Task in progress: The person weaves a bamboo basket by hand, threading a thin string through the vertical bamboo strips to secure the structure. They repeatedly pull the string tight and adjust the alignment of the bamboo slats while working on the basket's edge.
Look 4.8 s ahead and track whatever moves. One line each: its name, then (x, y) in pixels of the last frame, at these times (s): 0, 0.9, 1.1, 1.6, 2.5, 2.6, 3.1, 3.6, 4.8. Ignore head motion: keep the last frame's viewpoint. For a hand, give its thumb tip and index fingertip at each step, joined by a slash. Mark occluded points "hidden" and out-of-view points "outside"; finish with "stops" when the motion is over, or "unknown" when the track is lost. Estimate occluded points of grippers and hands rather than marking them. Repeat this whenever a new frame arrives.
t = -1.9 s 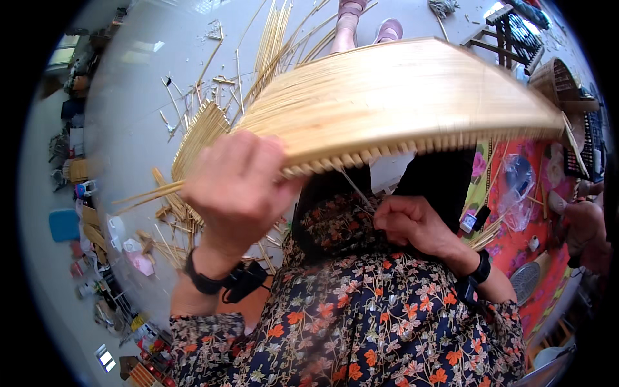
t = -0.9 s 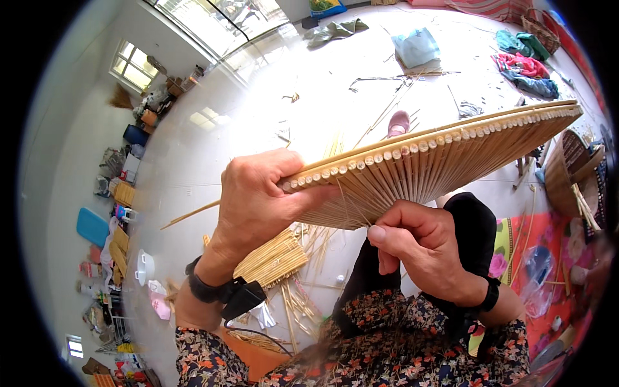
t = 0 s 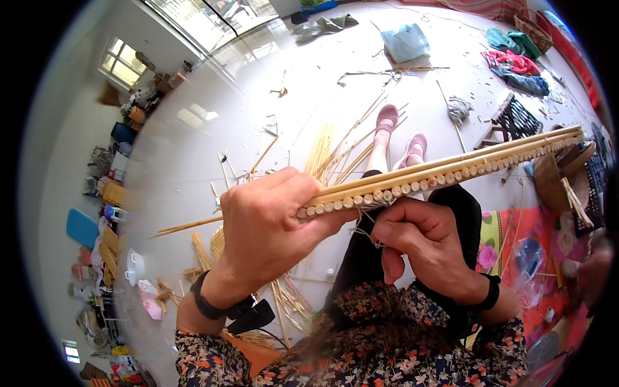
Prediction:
large bamboo slat panel with edge rods: (426, 176) (416, 296) (413, 300) (400, 303) (396, 286) (398, 282) (394, 273) (396, 251) (404, 224)
needle with thin white string: (364, 224) hidden hidden hidden (389, 341) (387, 334) (376, 304) (366, 276) (364, 282)
left hand: (350, 215)/(306, 209) (368, 328)/(354, 307) (367, 329)/(353, 310) (363, 338)/(350, 318) (348, 319)/(351, 310) (352, 319)/(356, 307) (354, 314)/(358, 302) (349, 279)/(352, 271) (360, 285)/(359, 280)
right hand: (375, 227)/(371, 241) (401, 335)/(392, 334) (397, 339)/(387, 340) (388, 345)/(381, 352) (406, 340)/(390, 341) (413, 333)/(391, 333) (417, 320)/(384, 323) (428, 313)/(425, 287) (372, 282)/(372, 277)

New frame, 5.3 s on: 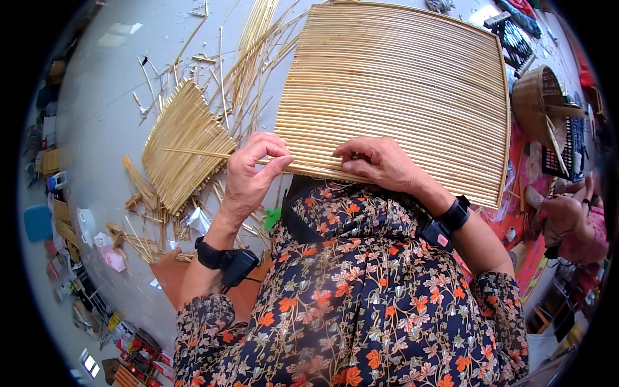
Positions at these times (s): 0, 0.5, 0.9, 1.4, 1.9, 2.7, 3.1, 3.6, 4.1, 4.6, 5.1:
large bamboo slat panel with edge rods: (397, 97) (393, 98) (397, 93) (396, 97) (383, 93) (383, 93) (383, 93) (363, 76) (366, 70) (373, 70) (379, 72)
needle with thin white string: (329, 180) (323, 157) (320, 164) (187, 107) (352, 131) (320, 138) (310, 136) (321, 113) (324, 120) (324, 124) (325, 127)
left hand: (290, 158)/(287, 156) (314, 143)/(316, 143) (288, 115)/(297, 130) (93, 61)/(115, 52) (365, 125)/(350, 87) (301, 160)/(310, 154) (302, 160)/(308, 159) (315, 148)/(326, 143) (317, 153)/(326, 146) (318, 153)/(322, 154) (304, 159)/(308, 164)
right hand: (343, 166)/(337, 155) (330, 158)/(319, 146) (332, 158)/(324, 145) (337, 151)/(326, 142) (361, 123)/(349, 120) (373, 108)/(370, 115) (359, 109)/(355, 115) (375, 95)/(369, 101) (374, 99)/(369, 105) (371, 102)/(368, 107) (364, 113)/(360, 119)

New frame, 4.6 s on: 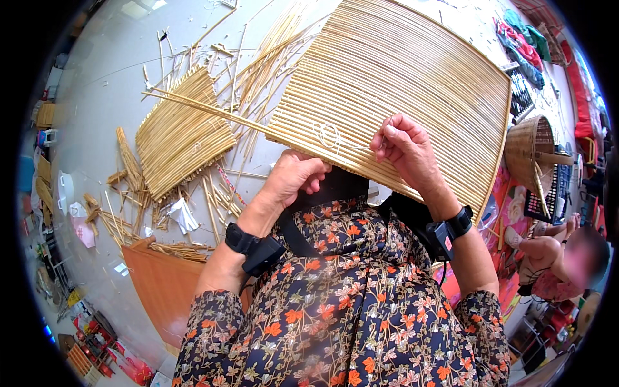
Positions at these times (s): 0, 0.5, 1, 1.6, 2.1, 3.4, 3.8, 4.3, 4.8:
large bamboo slat panel with edge rods: (397, 97) (401, 100) (401, 100) (406, 121) (406, 121) (396, 127) (411, 114) stops
needle with thin white string: (334, 138) (335, 142) (338, 141) (389, 70) hidden (360, 140) (368, 146) (362, 132) (361, 134)
left hand: (323, 165)/(327, 167) (308, 169)/(310, 174) (305, 182)/(303, 172) (335, 148)/(350, 137) (339, 167)/(353, 156) (330, 186)/(345, 170) (337, 201)/(337, 168) (383, 185)/(394, 157) (383, 184)/(393, 166)
right hand: (387, 126)/(383, 130) (379, 135)/(374, 139) (382, 135)/(377, 138) (424, 21)/(416, 26) outside (386, 185)/(389, 184) (405, 165)/(403, 178) (405, 188)/(405, 198) (401, 201)/(401, 211)

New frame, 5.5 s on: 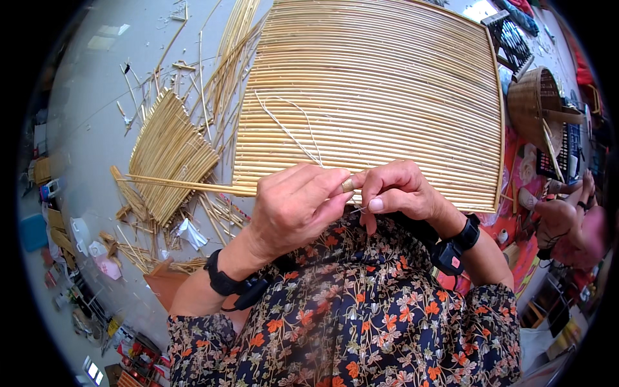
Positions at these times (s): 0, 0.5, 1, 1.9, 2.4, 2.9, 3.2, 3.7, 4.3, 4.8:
large bamboo slat panel with edge rods: (375, 97) (375, 97) (354, 115) (344, 120) (336, 109) (362, 115) (404, 119) (375, 132) (364, 101) (306, 41)
needle with thin white string: (311, 145) (315, 152) (320, 146) (324, 148) (328, 138) hidden hidden hidden hidden (387, 55)
left hand: (340, 193)/(347, 169) (287, 215)/(279, 183) (293, 194)/(302, 181) (296, 193)/(306, 182) (294, 177)/(303, 163) (305, 162)/(299, 126) (242, 182)/(158, 60) unknown
right hand: (368, 200)/(372, 213) (362, 174)/(357, 179) (345, 196)/(338, 189) (360, 195)/(337, 190) (367, 169)/(348, 167) (386, 131)/(371, 136) (472, 63)/(403, 77) (464, 29)/(346, 62) (451, 27)/(369, 37) (462, 57)/(384, 55)

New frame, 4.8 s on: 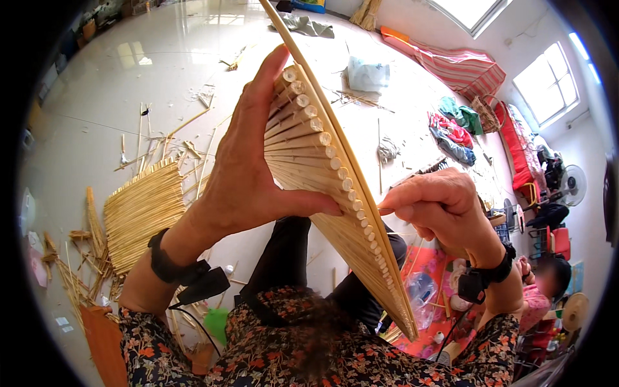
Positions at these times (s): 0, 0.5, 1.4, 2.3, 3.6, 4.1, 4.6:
needle with thin white string: (377, 207) (372, 217) (385, 219) (386, 215) hidden hidden hidden
left hand: (329, 214)/(283, 51) (329, 225)/(288, 65) (335, 214)/(293, 59) (338, 213)/(295, 61) (334, 220)/(290, 67) (326, 212)/(283, 64) (331, 211)/(292, 63)
right hand: (395, 208)/(377, 207) (383, 222)/(380, 220) (395, 223)/(394, 220) (393, 217)/(395, 212) (355, 255)/(392, 153) (355, 257)/(391, 159) (359, 244)/(395, 167)

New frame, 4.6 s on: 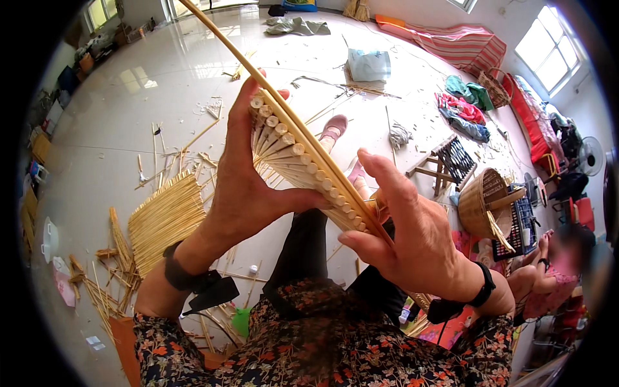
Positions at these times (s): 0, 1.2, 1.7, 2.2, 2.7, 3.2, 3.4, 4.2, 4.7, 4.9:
large bamboo slat panel with edge rods: (319, 179) (321, 182) (322, 188) (312, 180) (359, 203) (388, 224) (389, 223) (400, 199) (351, 147) (350, 147)
left hand: (324, 201)/(260, 74) (323, 202)/(259, 76) (322, 204)/(261, 79) (303, 183)/(228, 86) (279, 232)/(294, 189) (338, 255)/(348, 243) (340, 259)/(353, 244) (322, 219)/(334, 203) (282, 146)/(275, 134) (283, 144)/(277, 133)
right hand: (349, 229)/(363, 151) (360, 212)/(350, 170) (353, 217)/(333, 174) (371, 246)/(374, 214) (400, 212)/(401, 205) (410, 248)/(409, 237) (408, 246)/(407, 235) (381, 258)/(376, 252) (381, 305)/(380, 306) (368, 305)/(370, 308)

